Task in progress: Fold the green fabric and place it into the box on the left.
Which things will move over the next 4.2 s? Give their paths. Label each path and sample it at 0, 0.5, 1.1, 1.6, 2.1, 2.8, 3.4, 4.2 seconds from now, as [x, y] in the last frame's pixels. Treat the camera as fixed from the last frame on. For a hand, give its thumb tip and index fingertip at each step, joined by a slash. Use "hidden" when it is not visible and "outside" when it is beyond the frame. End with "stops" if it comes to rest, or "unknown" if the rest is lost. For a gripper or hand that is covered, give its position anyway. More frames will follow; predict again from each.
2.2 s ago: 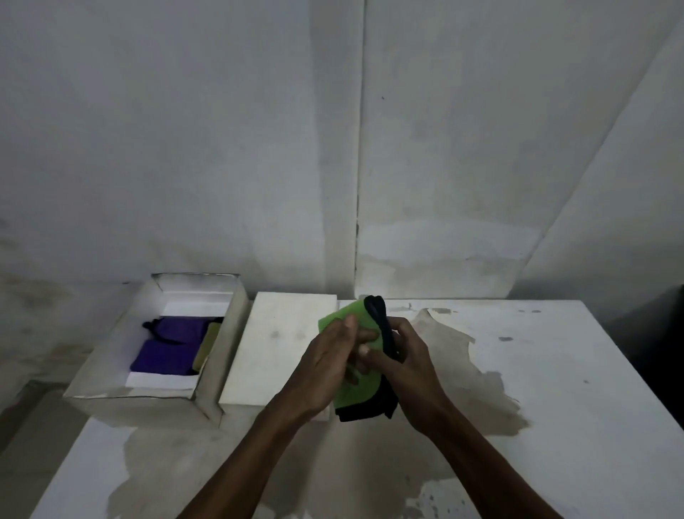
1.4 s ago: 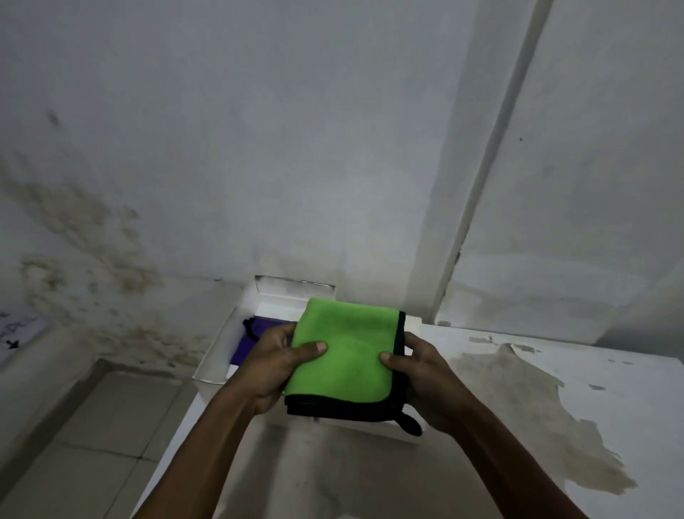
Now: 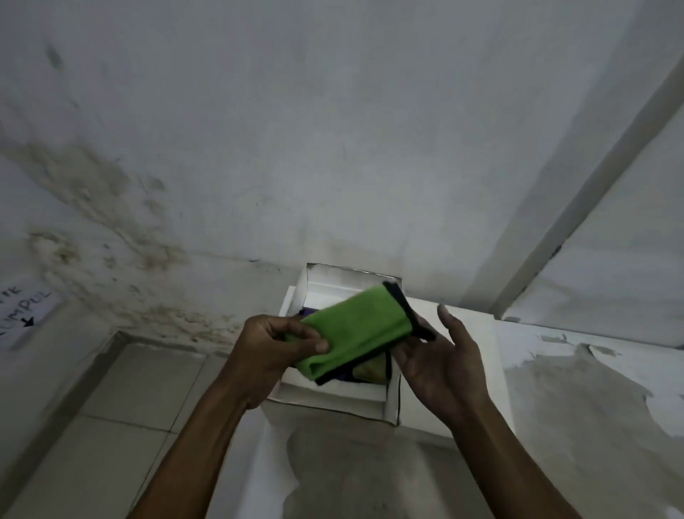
green cloth with black trim: [356, 332] [351, 305] [336, 324] [332, 327] [340, 314] [318, 338] [309, 331] [316, 340]
left hand: [332, 354]/[320, 343] [325, 310]/[324, 305] [297, 313]/[290, 312] [303, 311]/[292, 312] [292, 306]/[294, 313] [291, 305]/[294, 314] [293, 307]/[295, 313] [296, 309]/[293, 311]
right hand: [427, 309]/[400, 313] [345, 304]/[339, 302] [329, 330]/[335, 331] [318, 328]/[323, 336] [347, 319]/[356, 303] [322, 336]/[329, 319] [303, 334]/[305, 301] [292, 350]/[308, 313]

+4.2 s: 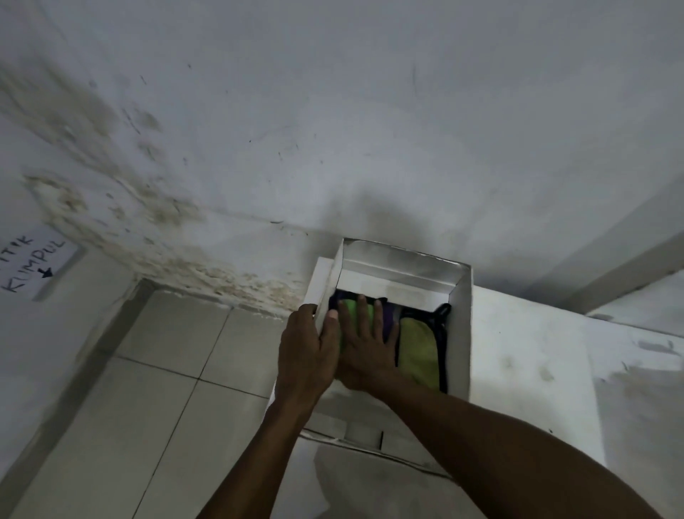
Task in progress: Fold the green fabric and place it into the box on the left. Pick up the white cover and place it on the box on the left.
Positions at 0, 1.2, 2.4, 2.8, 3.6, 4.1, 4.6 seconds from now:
white box cover: [530, 396] [530, 396] [665, 390] [528, 359] [403, 345] [402, 352] [398, 351]
left hand: [332, 310]/[327, 307] [532, 420]/[499, 368] [654, 405]/[591, 332] [479, 370]/[469, 361] [337, 333]/[339, 345] [335, 343]/[328, 353] [334, 341]/[330, 347]
right hand: [324, 346]/[344, 300] [593, 430]/[600, 400] outside [628, 376]/[572, 352] [476, 370]/[467, 354] [473, 379]/[465, 362] [472, 375]/[463, 358]

